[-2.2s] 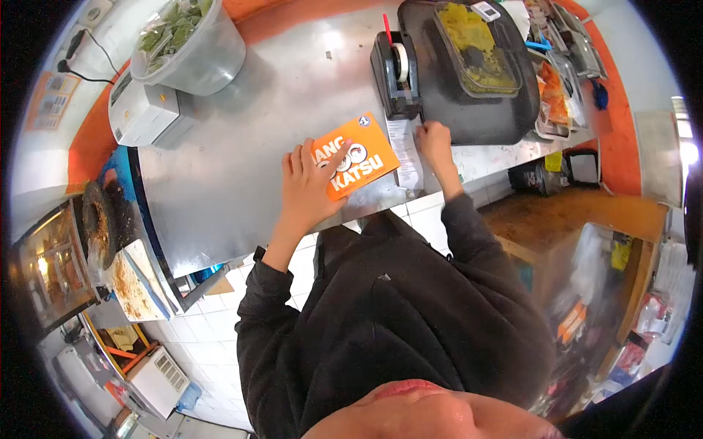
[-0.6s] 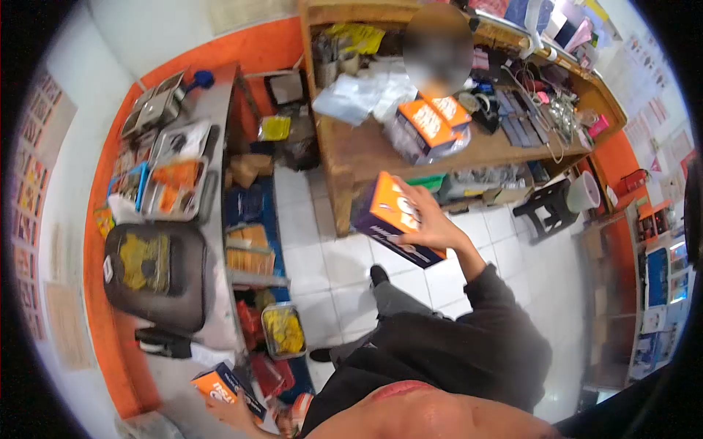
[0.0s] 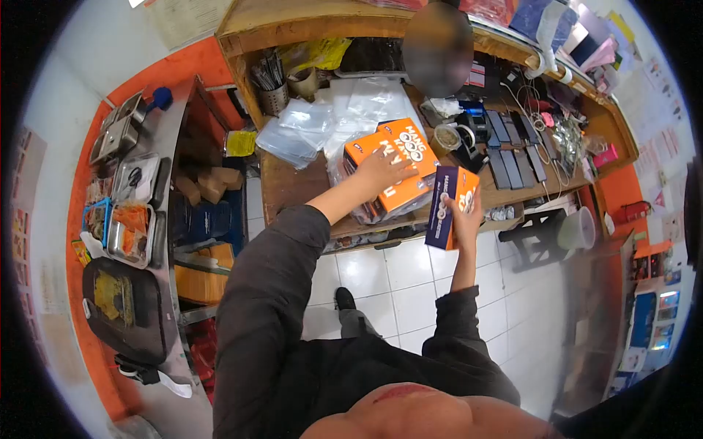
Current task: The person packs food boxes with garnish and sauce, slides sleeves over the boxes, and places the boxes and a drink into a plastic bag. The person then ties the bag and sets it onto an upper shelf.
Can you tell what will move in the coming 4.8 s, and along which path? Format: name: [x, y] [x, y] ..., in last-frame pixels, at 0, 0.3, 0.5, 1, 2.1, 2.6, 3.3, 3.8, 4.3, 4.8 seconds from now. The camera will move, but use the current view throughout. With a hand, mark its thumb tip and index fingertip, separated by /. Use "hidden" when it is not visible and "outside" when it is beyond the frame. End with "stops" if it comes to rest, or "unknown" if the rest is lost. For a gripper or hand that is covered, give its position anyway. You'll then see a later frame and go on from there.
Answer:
orange Mang Katsu box: [454, 206] [430, 143] [413, 128] hidden hidden [415, 136] [415, 136] [415, 136] [414, 128] [417, 144]
white paper receipt: [176, 385] [176, 385] [176, 385] [176, 385] [173, 385] [144, 379] [345, 248] [380, 152] [373, 118] [373, 111]
left hand: [376, 190]/[416, 168] [368, 198]/[389, 177] [289, 304]/[283, 280] [178, 409]/[176, 406] [163, 389]/[168, 388] [144, 393]/[150, 395] [323, 251]/[321, 253] [369, 135]/[367, 136] [360, 111]/[358, 115] [365, 103]/[366, 109]
right hand: [446, 199]/[472, 184] [406, 143]/[431, 122] [367, 119]/[381, 103] [138, 380]/[137, 377] [153, 384]/[155, 381] [163, 395]/[148, 374] [371, 307]/[408, 267] [389, 200]/[421, 172] [415, 103]/[422, 87] [399, 110]/[394, 101]

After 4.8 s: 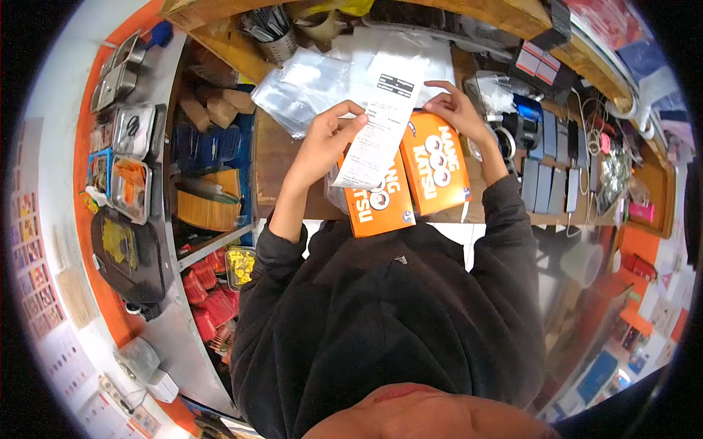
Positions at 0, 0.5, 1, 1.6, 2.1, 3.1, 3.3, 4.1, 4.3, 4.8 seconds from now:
orange Mang Katsu box: [435, 161] [434, 183] stops
white paper receipt: [380, 122] [393, 134] [412, 165] [392, 169] stops
large clear plastic carrier bag: [395, 192] [395, 192] [395, 192] [404, 163] [397, 159] [403, 169] [394, 177] [399, 195] [399, 197] [396, 205]
left hand: [365, 118]/[367, 123] [378, 125]/[379, 132] [402, 155]/[410, 141] [337, 111]/[356, 117] [375, 117]/[367, 126] [374, 128]/[374, 122] [333, 150]/[335, 150] [346, 208]/[333, 196] [347, 210]/[332, 203] [349, 240]/[342, 220]
right hand: [427, 106]/[425, 87] [427, 104]/[418, 103] [445, 167]/[444, 145] [451, 119]/[441, 114] [440, 142]/[437, 143] [456, 166]/[457, 165] [448, 190]/[447, 195] [452, 213]/[447, 213] [454, 210]/[455, 201] [454, 219]/[458, 205]

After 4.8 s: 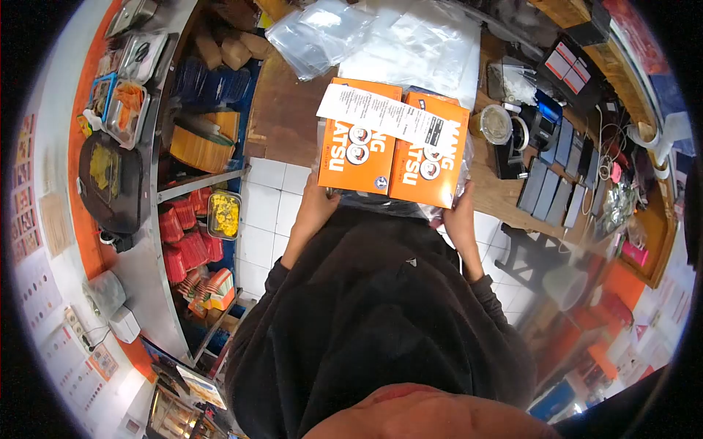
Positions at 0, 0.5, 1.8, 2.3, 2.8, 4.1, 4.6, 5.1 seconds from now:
large clear plastic carrier bag: [390, 162] [394, 152] [399, 138] [413, 139] [425, 139] [395, 141] stops
left hand: [333, 192]/[329, 169] [321, 103]/[315, 106] [344, 138]/[335, 132] [353, 56]/[386, 70] [406, 62]/[396, 58] [447, 101]/[429, 103] [444, 109]/[429, 111] [415, 31]/[415, 29]
right hand: [449, 194]/[456, 180] [473, 112]/[468, 117] [488, 129]/[510, 127] [522, 106]/[513, 98] [509, 91]/[503, 75] [480, 92]/[476, 93] [513, 123]/[511, 118] [440, 62]/[435, 62]

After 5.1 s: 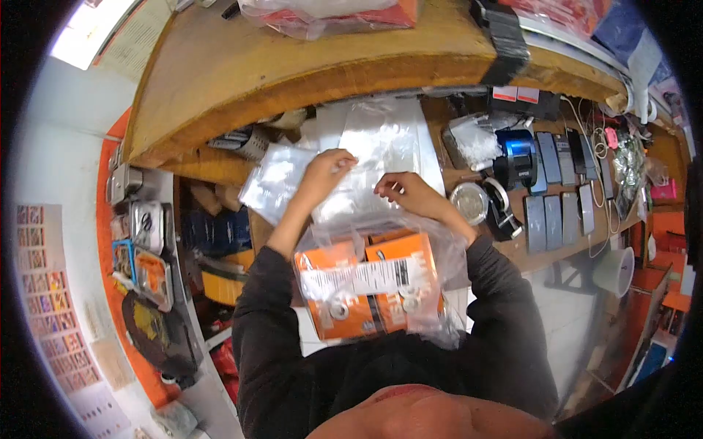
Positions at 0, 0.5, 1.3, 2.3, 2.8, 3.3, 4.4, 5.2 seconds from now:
small clear plastic pouch: [376, 148] [369, 159] [360, 157] [355, 151] [308, 140] [435, 145] hidden hidden
left hand: [350, 166]/[351, 161] [360, 144]/[359, 141] [358, 140]/[356, 140] [354, 137]/[352, 130] [295, 129]/[297, 123] [337, 199]/[338, 179] [290, 163]/[299, 154] [230, 133]/[224, 130]
right hand: [385, 186]/[382, 187] [385, 150]/[384, 149] [367, 147]/[371, 150] [363, 138]/[363, 129] [367, 154]/[366, 141] [452, 137]/[448, 134] [375, 80]/[382, 73] [392, 44]/[392, 45]

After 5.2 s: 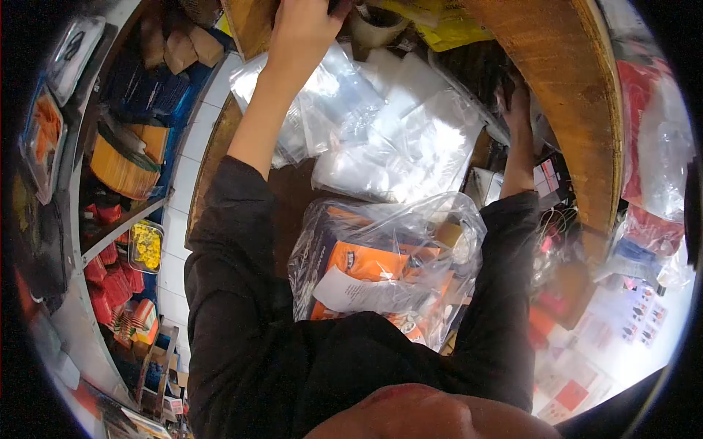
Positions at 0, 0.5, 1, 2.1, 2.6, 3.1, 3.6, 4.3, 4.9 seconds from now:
large clear plastic carrier bag: [387, 269] [387, 269] [387, 269] [379, 281] [377, 281] [379, 286] [385, 291] [359, 264] [361, 286]
small clear plastic pouch: hidden [487, 95] [479, 123] [599, 294] [502, 203] hidden hidden hidden hidden
black plastic cutlery bundle: hidden [489, 90] [484, 126] [596, 291] [494, 209] hidden hidden hidden hidden
wrapped black straw: hidden hidden [348, 4] [566, 275] [475, 200] hidden hidden hidden hidden
left hand: outside outside [349, 0]/outside [438, 287]/[465, 261] [371, 270]/[371, 267] [408, 318]/[394, 308] [397, 406]/[389, 415] [384, 312]/[397, 303] [384, 363]/[394, 357]
right hand: [517, 78]/[511, 74] [475, 111]/[463, 119] [464, 146]/[468, 152] [562, 284]/[545, 277] [443, 243]/[438, 236] [400, 232]/[402, 219] [460, 355]/[476, 335] [406, 299]/[428, 279] [458, 344]/[461, 341]

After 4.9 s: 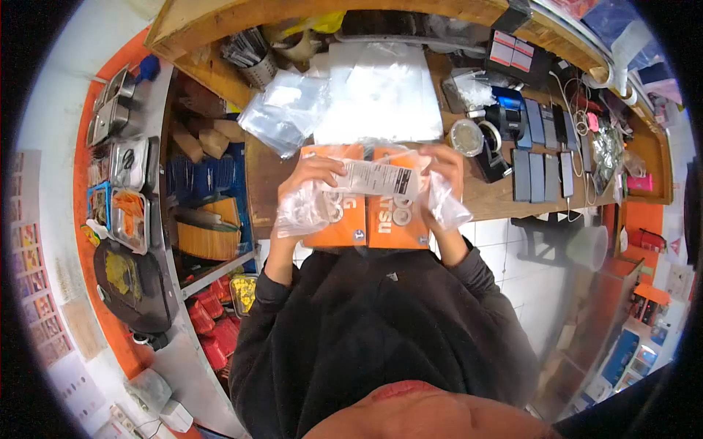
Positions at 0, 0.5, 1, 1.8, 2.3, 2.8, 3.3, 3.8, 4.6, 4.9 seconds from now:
large clear plastic carrier bag: [369, 198] [370, 197] [368, 198] [374, 198] [366, 196] [371, 184] stops
left hand: [341, 200]/[333, 182] [371, 182]/[387, 184] [376, 180]/[366, 130] [375, 181]/[374, 165] [323, 157]/[315, 159] [350, 147]/[353, 144] [362, 174]/[363, 170] [374, 151]/[376, 150] [369, 173]/[378, 150] [373, 167]/[376, 147]
right hand: [416, 170]/[423, 169] [374, 170]/[364, 159] [375, 168]/[366, 172] [388, 207]/[380, 197] [405, 213]/[399, 203] [417, 136]/[416, 160] [411, 138]/[403, 153] [373, 172]/[374, 150] [381, 184]/[377, 180] [373, 198]/[372, 187]

